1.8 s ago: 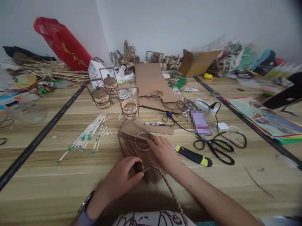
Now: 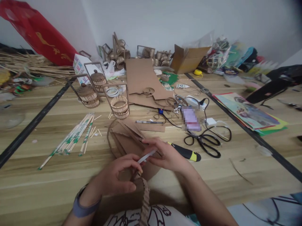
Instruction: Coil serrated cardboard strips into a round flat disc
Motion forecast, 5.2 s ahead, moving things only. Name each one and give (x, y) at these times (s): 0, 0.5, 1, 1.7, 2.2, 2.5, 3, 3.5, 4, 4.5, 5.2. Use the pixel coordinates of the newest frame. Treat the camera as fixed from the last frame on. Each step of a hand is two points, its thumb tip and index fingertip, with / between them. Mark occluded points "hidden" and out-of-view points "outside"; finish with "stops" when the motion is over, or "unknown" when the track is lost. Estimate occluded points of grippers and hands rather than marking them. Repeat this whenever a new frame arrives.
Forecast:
coiled serrated cardboard strip: (137, 175) (139, 169) (135, 157) (139, 162) (139, 163) (140, 162) (136, 157) (136, 156) (137, 158) (137, 159) (138, 160)
thin white tape roll: (148, 155) (140, 149) (125, 139) (130, 143) stops
left hand: (139, 189)/(142, 175) (140, 175)/(142, 164) (134, 159)/(135, 151) (138, 165)/(139, 157) (137, 164)/(140, 157) (138, 164)/(140, 157) (136, 158)/(137, 150) (137, 158)/(137, 150) (138, 160)/(139, 154) (139, 162)/(138, 156) (138, 163)/(135, 168)
right hand: (148, 158)/(141, 142) (151, 145)/(147, 135) (157, 135)/(156, 128) (144, 146)/(137, 141) (147, 144)/(140, 139) (150, 139)/(151, 132) (145, 146)/(146, 136) (141, 153)/(140, 142) (140, 154)/(139, 143) (138, 156)/(139, 144) (138, 158)/(137, 148)

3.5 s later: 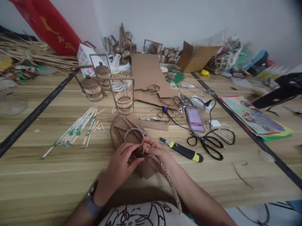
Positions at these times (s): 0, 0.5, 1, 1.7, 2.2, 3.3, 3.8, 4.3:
left hand: (140, 155)/(141, 147) (142, 157)/(142, 151) (143, 159)/(142, 153) (142, 160)/(139, 164) (142, 160)/(142, 152) (140, 157)/(142, 147) stops
right hand: (145, 150)/(143, 139) (143, 151)/(143, 140) (142, 153)/(143, 141) (142, 155)/(141, 145) (141, 153)/(141, 147) (144, 153)/(143, 146) (144, 153)/(143, 148) (144, 152)/(141, 150)

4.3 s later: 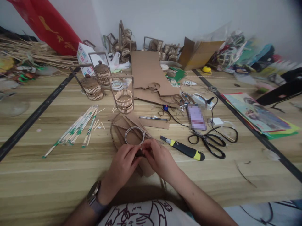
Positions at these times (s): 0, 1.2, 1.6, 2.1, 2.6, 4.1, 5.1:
coiled serrated cardboard strip: (140, 153) (141, 153) (144, 157) (141, 156) (134, 150) (135, 152) (142, 167)
left hand: (140, 155)/(142, 147) (141, 154)/(142, 146) (145, 159)/(146, 151) (142, 157)/(143, 152) (136, 150)/(134, 138) (138, 150)/(136, 156) (145, 168)/(146, 170)
right hand: (145, 150)/(141, 148) (148, 149)/(143, 149) (153, 144)/(152, 139) (167, 129)/(165, 129) (139, 159)/(139, 144) (145, 161)/(141, 165) (144, 167)/(146, 164)

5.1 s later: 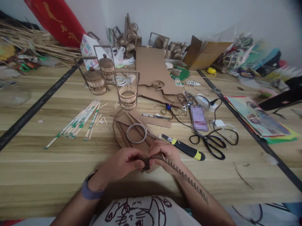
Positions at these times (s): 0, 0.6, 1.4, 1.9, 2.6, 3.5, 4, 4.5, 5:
coiled serrated cardboard strip: (145, 163) (142, 152) (142, 148) (142, 145) (143, 147) (143, 147) (144, 150) (143, 146) (144, 150)
left hand: (147, 165)/(148, 166) (139, 156)/(140, 159) (137, 150)/(141, 150) (137, 148)/(141, 142) (137, 149)/(143, 147) (139, 148)/(143, 145) (134, 152)/(142, 147) (139, 147)/(142, 143) (134, 152)/(142, 147)
right hand: (148, 164)/(149, 160) (140, 154)/(144, 158) (144, 148)/(143, 151) (145, 147)/(144, 150) (145, 150)/(142, 150) (146, 148)/(142, 148) (146, 150)/(142, 147) (145, 148)/(142, 150) (145, 150)/(141, 147)

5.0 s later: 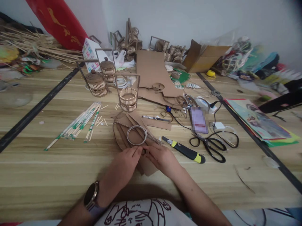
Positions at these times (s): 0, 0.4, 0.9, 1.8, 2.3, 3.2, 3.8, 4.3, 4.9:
coiled serrated cardboard strip: (144, 152) (144, 148) (144, 152) (142, 151) (143, 154) (143, 157) (139, 157) (142, 162) (139, 154)
thin white tape roll: (137, 136) (137, 136) (137, 136) (137, 136) (137, 136) (137, 136) (138, 136) (144, 141) (135, 135)
left hand: (133, 154)/(142, 149) (138, 149)/(143, 146) (135, 153)/(143, 150) (137, 155)/(146, 145) (144, 160)/(150, 148) (148, 162)/(149, 153) (144, 160)/(145, 149) (149, 170)/(147, 157) (144, 157)/(141, 147)
right hand: (145, 152)/(141, 149) (146, 149)/(146, 155) (146, 152)/(141, 149) (137, 161)/(148, 161) (142, 166)/(145, 151) (149, 141)/(145, 140) (148, 145)/(140, 140) (158, 136)/(158, 123) (165, 132)/(167, 123)

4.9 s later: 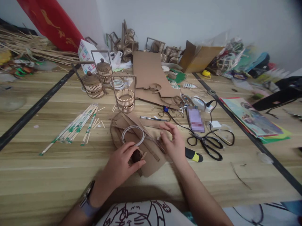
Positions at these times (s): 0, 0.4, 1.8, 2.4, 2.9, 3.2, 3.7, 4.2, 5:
left hand: (142, 158)/(139, 148) (143, 162)/(143, 151) (144, 156)/(143, 145) (144, 158)/(144, 146) (141, 159)/(139, 148) (143, 161)/(140, 151) (143, 159)/(142, 152) (142, 158)/(145, 150) (137, 154)/(141, 146)
right hand: (163, 132)/(164, 123) (154, 140)/(148, 130) (147, 148)/(147, 139) (145, 150)/(146, 140) (144, 152)/(145, 138) (144, 156)/(147, 137) (143, 157)/(145, 142) (149, 149)/(151, 147) (143, 151)/(143, 151)

